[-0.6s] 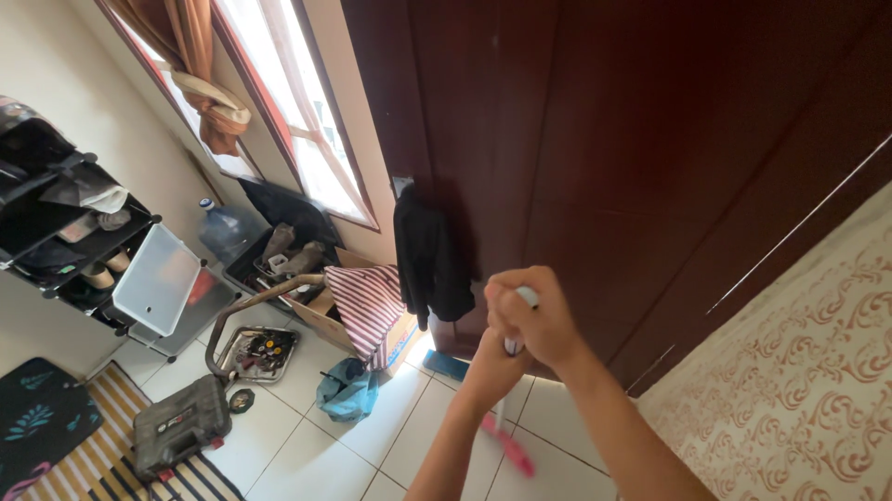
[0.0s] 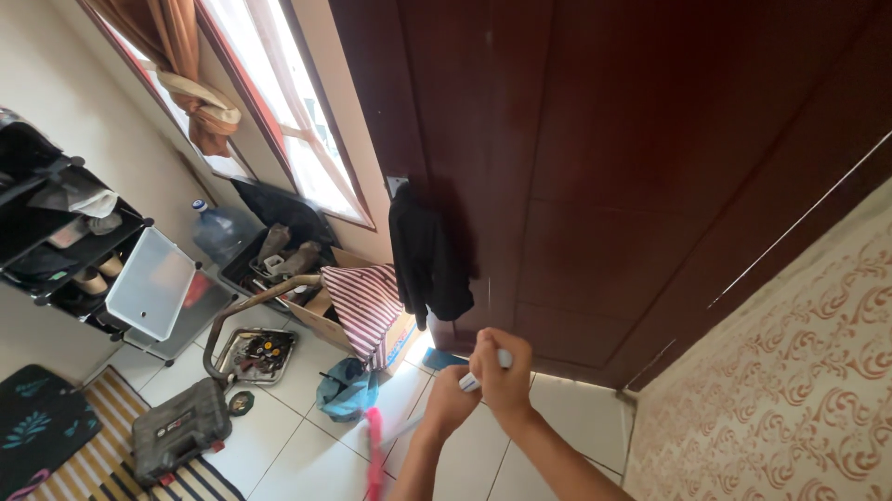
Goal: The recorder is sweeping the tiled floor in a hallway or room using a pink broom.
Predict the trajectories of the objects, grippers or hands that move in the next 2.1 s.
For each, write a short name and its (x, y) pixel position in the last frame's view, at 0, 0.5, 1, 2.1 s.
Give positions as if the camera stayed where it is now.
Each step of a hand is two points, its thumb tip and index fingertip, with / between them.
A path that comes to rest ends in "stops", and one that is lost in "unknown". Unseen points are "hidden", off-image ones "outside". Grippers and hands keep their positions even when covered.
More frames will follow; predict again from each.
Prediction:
pink broom with white handle: (382, 443) (527, 423) (516, 436) (544, 409)
left hand: (486, 384)/(482, 381) (515, 371)/(514, 353) (536, 358)/(537, 358) (549, 454)/(543, 457)
right hand: (485, 333)/(486, 358) (446, 344)/(464, 353) (486, 318)/(505, 339) (505, 469)/(514, 482)

